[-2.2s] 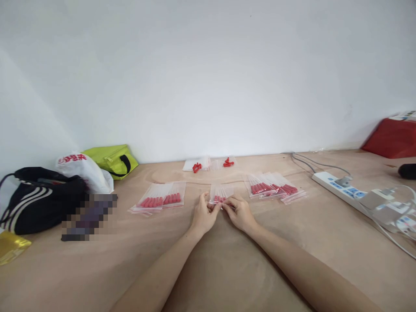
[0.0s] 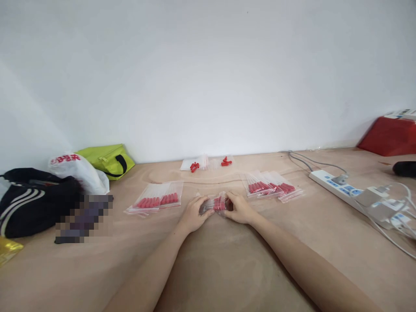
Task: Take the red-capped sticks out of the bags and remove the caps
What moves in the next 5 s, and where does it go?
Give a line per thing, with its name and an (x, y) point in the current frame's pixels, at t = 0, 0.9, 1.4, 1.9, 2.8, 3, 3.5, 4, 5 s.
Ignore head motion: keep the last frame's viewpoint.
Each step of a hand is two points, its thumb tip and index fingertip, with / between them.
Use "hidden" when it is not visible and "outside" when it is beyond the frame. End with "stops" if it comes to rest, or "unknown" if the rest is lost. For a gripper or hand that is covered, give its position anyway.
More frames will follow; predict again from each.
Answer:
clear zip bag: (213, 204) (214, 202) (211, 198) (213, 198) (215, 206) (215, 207) (210, 196) (208, 198) (172, 184)
bunch of red-capped sticks: (219, 204) (231, 199) (253, 178) (239, 194) (237, 190) stops
bunch of red-capped sticks: hidden (215, 198) (215, 198) (215, 198) (221, 205) (222, 206) (249, 176) (247, 187) (246, 189)
left hand: (213, 211)/(212, 199) (211, 210)/(213, 199) (207, 205)/(201, 195) (210, 208)/(209, 197) (214, 212)/(217, 200) (214, 212)/(216, 199) (212, 209)/(207, 197) (196, 199)/(198, 198) unknown
right hand: (223, 211)/(222, 204) (231, 205)/(228, 200) (252, 181)/(251, 179) (238, 197)/(236, 193) (225, 208)/(229, 205) (225, 209)/(226, 206) (247, 179)/(246, 177) (245, 189)/(246, 187) (244, 189)/(248, 187)

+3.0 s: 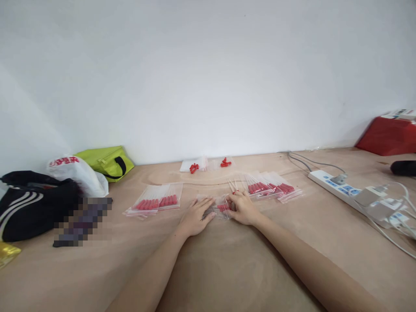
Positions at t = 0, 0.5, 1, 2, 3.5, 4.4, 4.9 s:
clear zip bag: (214, 208) (210, 197) (208, 199) (173, 186) stops
clear zip bag: (151, 198) (151, 198) (151, 198) hidden (213, 198) stops
bunch of red-capped sticks: (222, 207) (248, 177) (247, 188) stops
left hand: (214, 214)/(216, 201) (212, 210)/(207, 198) (196, 200)/(197, 199) unknown
right hand: (225, 211)/(226, 207) (247, 180)/(246, 178) (245, 190)/(245, 188) (244, 190)/(247, 188) (226, 207)/(225, 210) (223, 211)/(223, 212) (223, 210)/(223, 214)

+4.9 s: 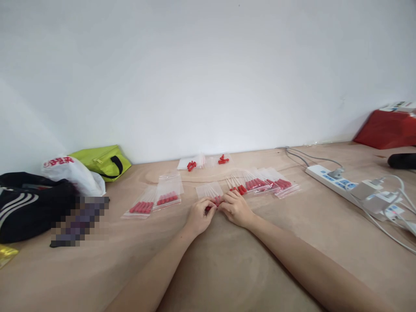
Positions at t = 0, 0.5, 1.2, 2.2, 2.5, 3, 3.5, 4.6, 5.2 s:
clear zip bag: (210, 195) (208, 198) (211, 208) (209, 207) (211, 207) (208, 200) (209, 200) (208, 207) (211, 202)
bunch of red-capped sticks: hidden hidden (218, 207) (221, 204) (224, 202) (254, 173) (241, 187) (243, 187) hidden
bunch of red-capped sticks: hidden hidden hidden hidden hidden (213, 200) (213, 200) (217, 206) (234, 187)
left hand: (215, 207)/(217, 210) (205, 198)/(207, 200) (210, 216)/(212, 202) (210, 211)/(211, 203) (209, 210)/(211, 203) (204, 205)/(204, 198) (205, 206)/(206, 198) (210, 213)/(213, 201) (205, 208)/(211, 199)
right hand: (220, 207)/(220, 211) (221, 213)/(219, 217) (226, 213)/(218, 202) (225, 212)/(219, 204) (225, 209)/(221, 202) (250, 175)/(253, 173) (236, 189)/(240, 183) (221, 211)/(221, 205) (233, 188)/(233, 185)

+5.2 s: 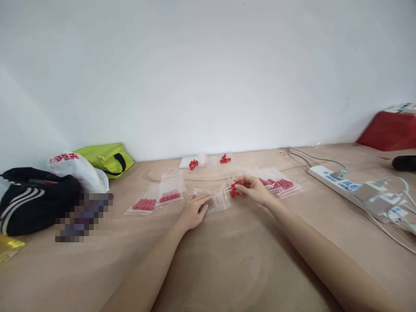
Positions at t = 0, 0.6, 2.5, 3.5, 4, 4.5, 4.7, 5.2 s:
clear zip bag: (213, 200) (212, 200) (173, 181) stops
clear zip bag: (146, 200) (146, 200) hidden (199, 206) stops
left hand: (206, 206)/(213, 198) (204, 202)/(203, 195) unknown
right hand: (235, 187)/(235, 184) (233, 192)/(223, 188) (224, 208)/(219, 206) (222, 209)/(219, 209) (221, 209)/(218, 209) (221, 211)/(219, 211) stops

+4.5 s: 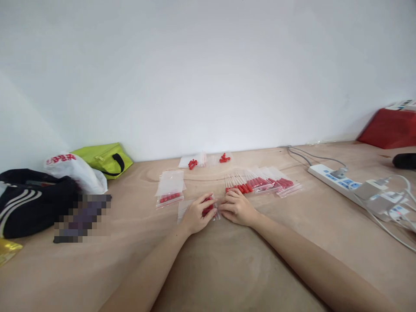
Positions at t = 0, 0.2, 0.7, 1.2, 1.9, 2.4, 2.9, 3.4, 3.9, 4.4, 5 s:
bunch of red-capped sticks: hidden hidden hidden hidden hidden hidden hidden hidden hidden (211, 208) (220, 205)
left hand: (214, 210)/(218, 201) (214, 210)/(218, 201) (214, 209)/(219, 208) (215, 208)/(218, 212) (214, 208)/(219, 210) (209, 207)/(216, 207) (206, 221)/(207, 203) (207, 218)/(208, 203) (206, 217)/(208, 203) (206, 218)/(208, 204) (205, 218)/(206, 206)
right hand: (220, 211)/(218, 211) (220, 211)/(219, 211) (221, 212)/(220, 213) (221, 213)/(220, 215) (220, 209)/(219, 213) (220, 213)/(220, 216) (218, 214)/(214, 215) (215, 227)/(210, 212) (213, 222)/(213, 212) (212, 225)/(213, 214) (220, 216)/(218, 206)

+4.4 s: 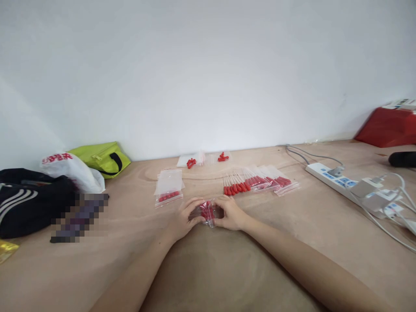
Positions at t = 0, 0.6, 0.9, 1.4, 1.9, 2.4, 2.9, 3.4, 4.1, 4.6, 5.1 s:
bunch of red-capped sticks: (209, 207) (218, 204) (220, 204) (241, 175) (231, 182) (233, 184) (235, 186) hidden hidden hidden hidden
red-capped stick: hidden hidden hidden (224, 190) (207, 193) (207, 193) (206, 185) (233, 182) (223, 186) (187, 179) (187, 179)
right hand: (210, 223)/(211, 213) (218, 214)/(216, 205) (217, 211)/(219, 204) (238, 178)/(240, 176) (230, 183)/(224, 181) (221, 188)/(220, 189) (208, 187)/(206, 185) (234, 185)/(231, 182) (239, 194)/(228, 193) (224, 194)/(227, 190) (214, 210)/(213, 205)

